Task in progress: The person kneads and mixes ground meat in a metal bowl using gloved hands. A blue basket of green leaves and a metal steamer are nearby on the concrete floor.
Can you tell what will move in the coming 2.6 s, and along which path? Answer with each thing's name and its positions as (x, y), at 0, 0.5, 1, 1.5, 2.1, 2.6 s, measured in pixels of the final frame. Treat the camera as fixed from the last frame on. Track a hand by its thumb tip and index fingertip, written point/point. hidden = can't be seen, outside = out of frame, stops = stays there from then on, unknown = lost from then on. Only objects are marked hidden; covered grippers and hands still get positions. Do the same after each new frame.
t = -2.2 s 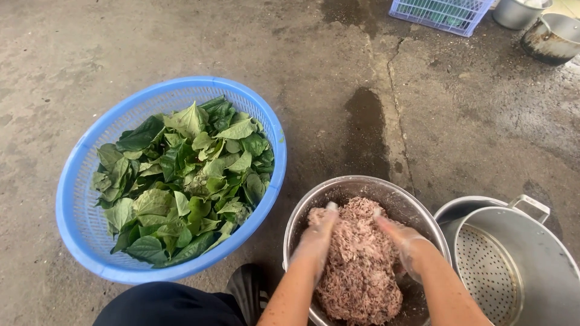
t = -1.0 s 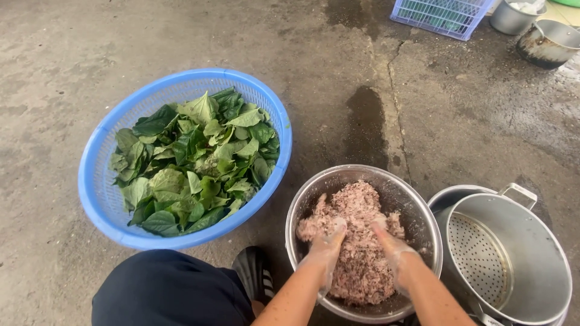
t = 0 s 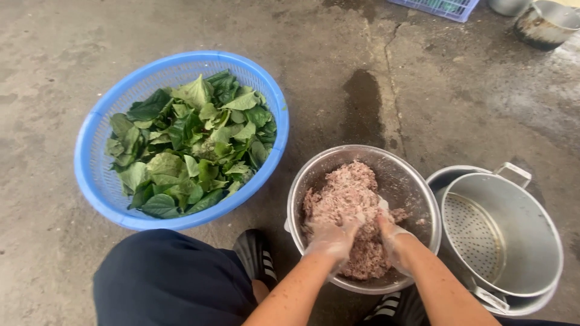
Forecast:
ground meat mixture: (353, 220) (359, 226) (360, 210) (357, 206) (350, 204) (359, 216)
left hand: (352, 227)/(339, 222) (340, 189)/(362, 225) (297, 179)/(333, 202) (368, 202)/(351, 201) (340, 273)/(344, 244) (342, 210)/(337, 211)
right hand: (377, 212)/(389, 230) (389, 203)/(373, 235) (390, 185)/(388, 181) (360, 260)/(366, 222) (341, 204)/(341, 185) (363, 255)/(352, 229)

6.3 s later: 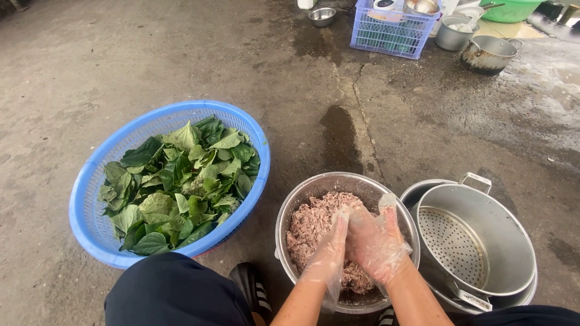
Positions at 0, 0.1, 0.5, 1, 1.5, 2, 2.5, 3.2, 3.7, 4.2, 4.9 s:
left hand: (340, 207)/(351, 219) (326, 230)/(345, 216) (340, 199)/(337, 216) (307, 190)/(338, 206) (323, 207)/(337, 228) (306, 200)/(356, 205) (311, 203)/(367, 222) (316, 204)/(370, 227) (311, 201)/(346, 221) (324, 209)/(348, 235) (306, 234)/(327, 222)
right hand: (397, 203)/(350, 200) (392, 204)/(337, 211) (368, 203)/(324, 216) (378, 205)/(342, 204) (347, 214)/(336, 215) (365, 219)/(362, 209) (364, 219)/(357, 221) (363, 231)/(362, 225) (364, 208)/(347, 216) (336, 225)/(333, 217) (337, 248)/(340, 233)

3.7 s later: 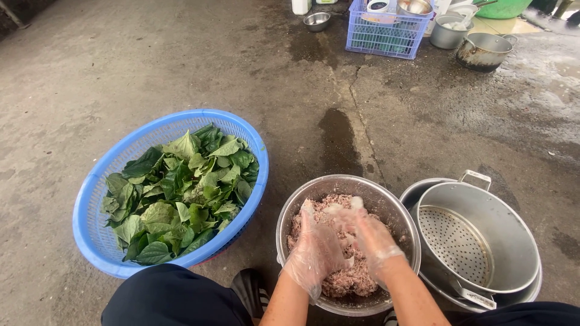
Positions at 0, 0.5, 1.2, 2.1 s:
left hand: (302, 202)/(340, 221) (314, 210)/(341, 235) (299, 236)/(320, 223) (263, 203)/(289, 193)
right hand: (354, 207)/(339, 216) (327, 225)/(326, 218) (331, 249)/(334, 233) (339, 246)/(339, 240)

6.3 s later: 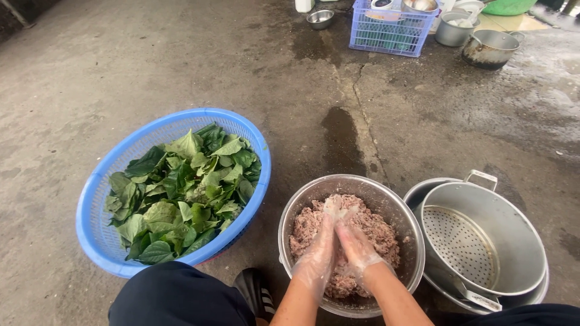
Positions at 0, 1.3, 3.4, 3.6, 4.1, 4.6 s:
left hand: (327, 201)/(356, 203) (363, 219)/(352, 196) (311, 206)/(349, 191) (317, 207)/(357, 203) (323, 202)/(322, 202) (346, 221)/(337, 200)
right hand: (343, 224)/(348, 226) (370, 213)/(376, 210) (340, 230)/(345, 221) (336, 237)/(333, 230) (406, 196)/(357, 188) (390, 202)/(346, 201)

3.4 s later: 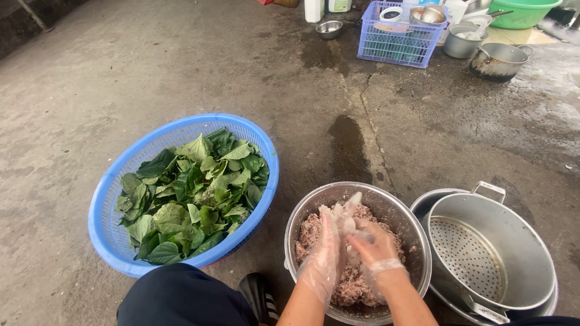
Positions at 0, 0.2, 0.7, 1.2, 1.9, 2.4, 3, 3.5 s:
left hand: (320, 210)/(357, 196) (325, 211)/(365, 209) (331, 206)/(329, 207) (354, 226)/(344, 205) (345, 227)/(337, 233) (351, 234)/(348, 238) (339, 217)/(342, 215) (339, 231)/(329, 234)
right hand: (347, 236)/(352, 226) (342, 243)/(340, 236) (415, 203)/(365, 194) (398, 208)/(353, 207) (402, 205)/(354, 195) (389, 206)/(343, 199) (367, 210)/(335, 214) (384, 204)/(345, 213)

